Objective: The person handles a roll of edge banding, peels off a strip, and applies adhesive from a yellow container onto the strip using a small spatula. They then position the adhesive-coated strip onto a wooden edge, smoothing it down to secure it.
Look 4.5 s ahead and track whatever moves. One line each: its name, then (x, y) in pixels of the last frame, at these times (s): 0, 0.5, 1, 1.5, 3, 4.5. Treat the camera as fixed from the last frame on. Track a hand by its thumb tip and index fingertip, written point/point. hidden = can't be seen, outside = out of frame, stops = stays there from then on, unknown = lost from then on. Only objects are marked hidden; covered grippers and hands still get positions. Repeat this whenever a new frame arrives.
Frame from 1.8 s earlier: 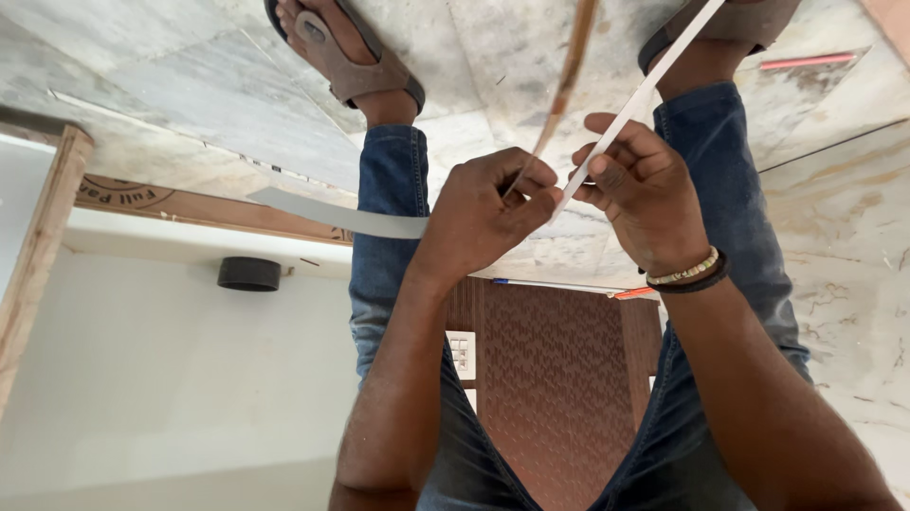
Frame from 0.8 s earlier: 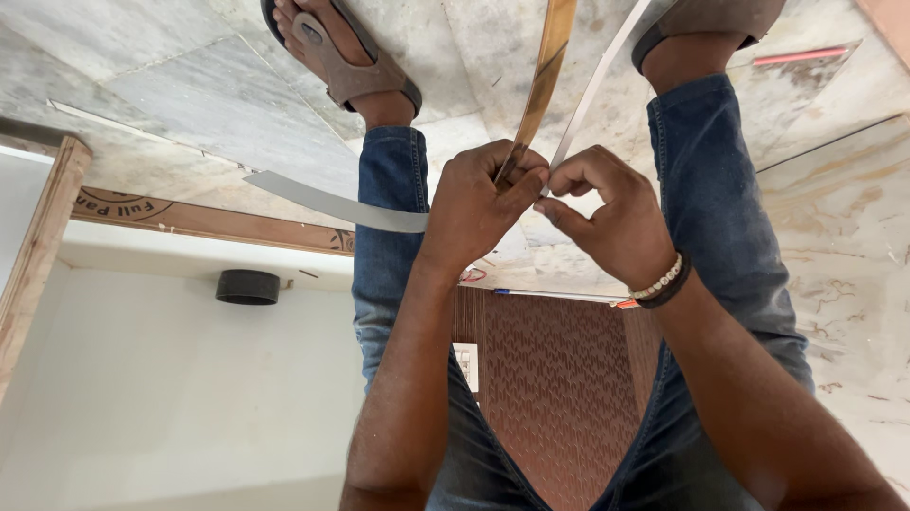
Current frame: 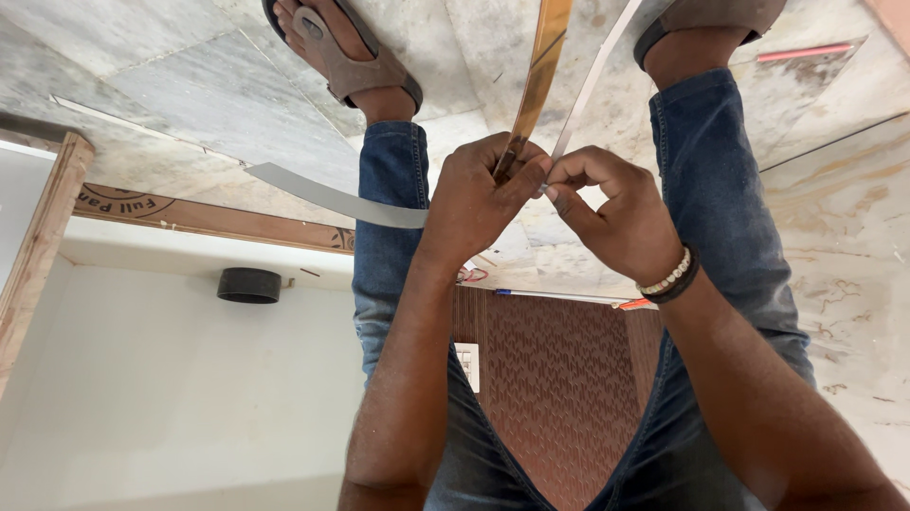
narrow gold strip with white back: (593, 74) (609, 56) (603, 58) (611, 58) outside (660, 55)
left hand: (548, 161)/(539, 168) (545, 169)/(536, 168) (548, 167)/(536, 173) (553, 166)/(540, 171) (553, 160)/(548, 164) (543, 181)/(542, 174)
right hand: (549, 192)/(555, 183) (546, 197)/(550, 200) (539, 203)/(551, 205) (544, 198)/(540, 203) (582, 140)/(575, 145) (597, 133)/(585, 118)

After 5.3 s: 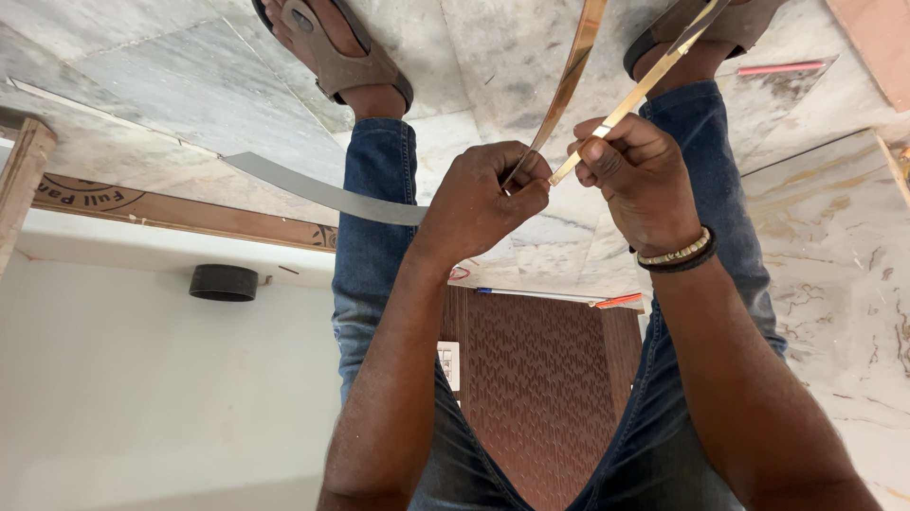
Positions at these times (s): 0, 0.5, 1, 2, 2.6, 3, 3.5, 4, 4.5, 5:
narrow gold strip with white back: (651, 78) (645, 80) (662, 85) (666, 87) (671, 82) (680, 87) (698, 89) (687, 78) (675, 78) (672, 79)
left hand: (546, 189)/(540, 183) (541, 193)/(536, 188) (546, 191)/(539, 191) (542, 184)/(539, 186) (545, 185)/(538, 186) (547, 184)/(538, 188) (552, 187)/(548, 190) (547, 183)/(542, 184) (555, 173)/(551, 173) (549, 180)/(545, 178)
right hand: (593, 146)/(583, 137) (567, 171)/(572, 145) (571, 173)/(578, 152) (575, 171)/(585, 153) (574, 173)/(584, 155) (573, 175)/(582, 161) (575, 179)/(583, 172) (582, 170)/(586, 154) (580, 169)/(581, 154) (577, 171)/(578, 156)

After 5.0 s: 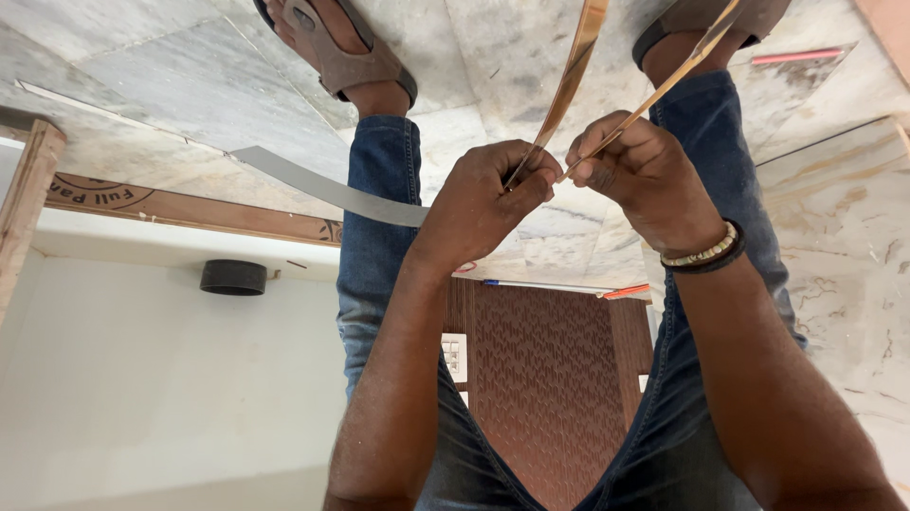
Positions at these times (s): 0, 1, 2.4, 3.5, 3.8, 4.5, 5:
wide gold edge banding strip: (516, 173) (515, 171) (502, 163) (509, 150) (508, 142) (561, 78) (474, 94)
narrow gold strip with white back: (678, 77) (676, 82) outside outside outside stops
left hand: (553, 181)/(549, 178) (550, 176)/(547, 172) (523, 168)/(530, 171) (549, 159)/(524, 168) (547, 150)/(519, 166) outside unknown
right hand: (581, 171)/(582, 156) (570, 176)/(563, 168) (587, 128)/(573, 126) (633, 100)/(626, 84) outside outside outside

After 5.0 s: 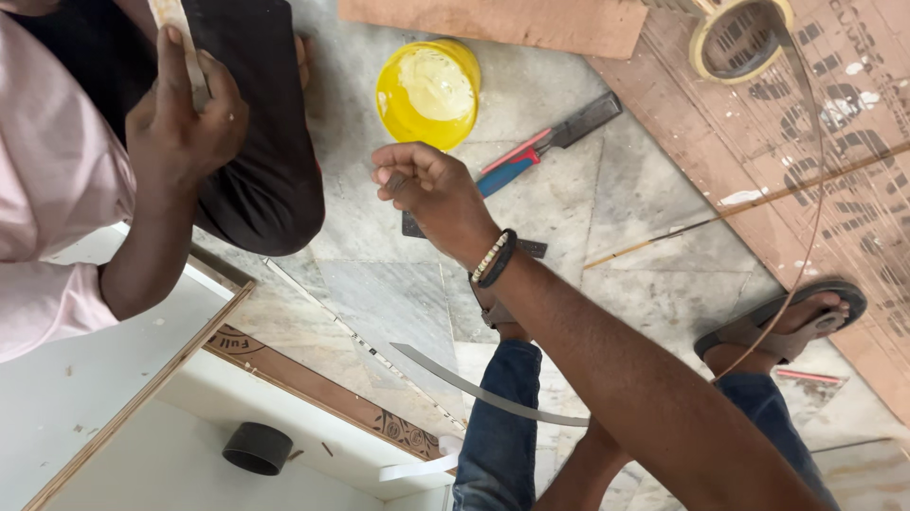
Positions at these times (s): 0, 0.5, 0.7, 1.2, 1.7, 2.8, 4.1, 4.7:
wide gold edge banding strip: (714, 380) (702, 396) (696, 402) (690, 401) (686, 403) (666, 346) hidden hidden
yellow adhesive container: (428, 94) (428, 94) (428, 94) (428, 94) (428, 94) (446, 178) outside hidden
small white spatula: (176, 40) (176, 40) (176, 40) (176, 40) (176, 40) (447, 173) outside outside
left hand: (192, 69)/(204, 40) (169, 64)/(169, 36) (169, 64)/(162, 33) outside (266, 160)/(277, 160) (462, 195)/(465, 190) unknown
right hand: (385, 177)/(378, 162) (427, 230)/(420, 219) (453, 240)/(444, 232) (453, 248)/(445, 237) (424, 255)/(418, 240) (479, 204)/(500, 181) outside outside

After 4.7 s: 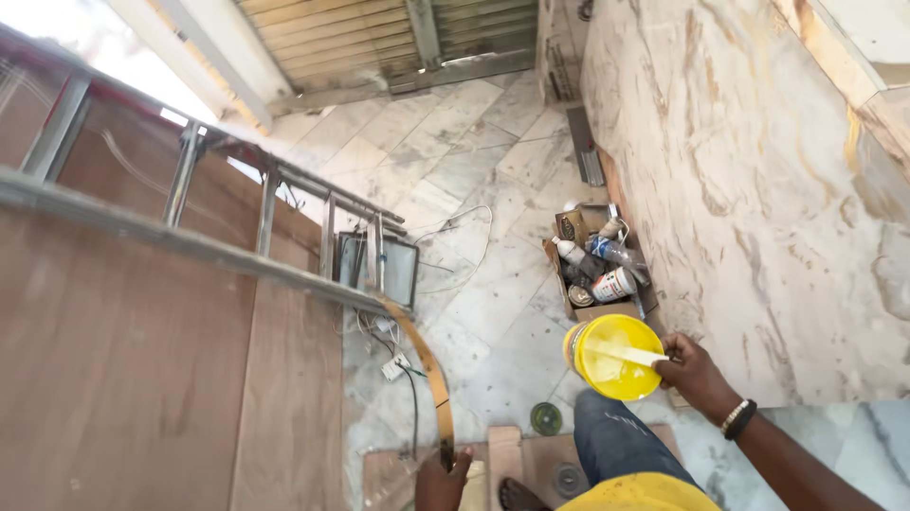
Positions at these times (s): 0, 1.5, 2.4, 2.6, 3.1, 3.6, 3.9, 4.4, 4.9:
wide gold edge banding strip: (444, 419) (484, 22) (545, 30) (533, 49) (491, 16) outside outside outside outside
yellow adhesive container: (617, 355) outside outside stops
small white spatula: (633, 355) outside hidden hidden hidden hidden hidden outside hidden
left hand: (469, 446)/(464, 462) (476, 34)/(467, 40) (529, 7)/(534, 9) (522, 20)/(529, 23) (491, 30)/(502, 39) outside outside outside outside
right hand: (653, 358)/(657, 350) outside outside outside outside outside outside outside outside

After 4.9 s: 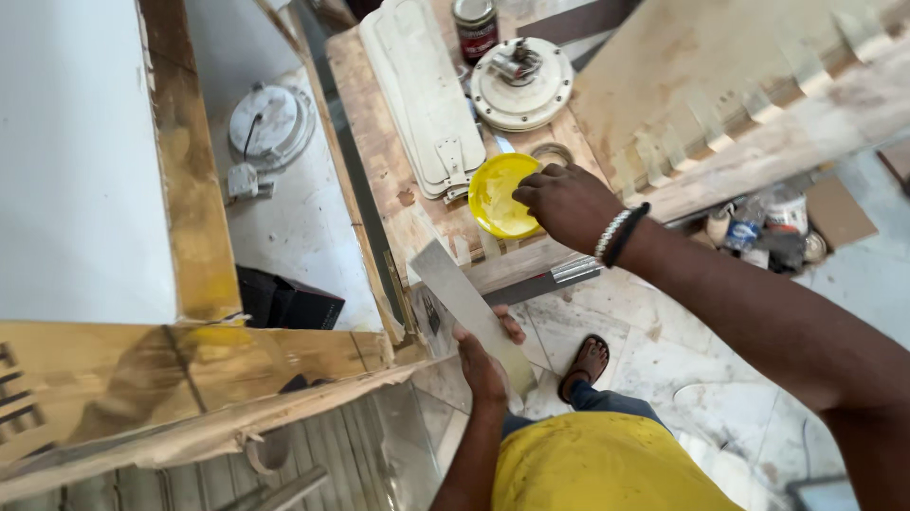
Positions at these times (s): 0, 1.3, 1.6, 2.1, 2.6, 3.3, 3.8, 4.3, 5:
wide gold edge banding strip: (476, 318) (482, 259) (491, 257) (484, 257) (476, 275) (658, 330) (779, 399) (767, 455) outside
small white spatula: hidden hidden hidden (522, 205) (562, 222) (766, 271) outside (908, 485) outside
left hand: (454, 332)/(502, 311) (458, 267)/(500, 257) (467, 265)/(511, 262) (459, 261)/(503, 255) (449, 276)/(493, 269) (627, 319)/(677, 331) (755, 375)/(786, 413) (754, 433)/(766, 476) outside
right hand: (533, 212)/(521, 201) (529, 212)/(534, 215) (523, 217)/(533, 218) (547, 206)/(557, 207) (586, 249)/(576, 243) (778, 314)/(724, 303) (896, 418)/outside outside outside

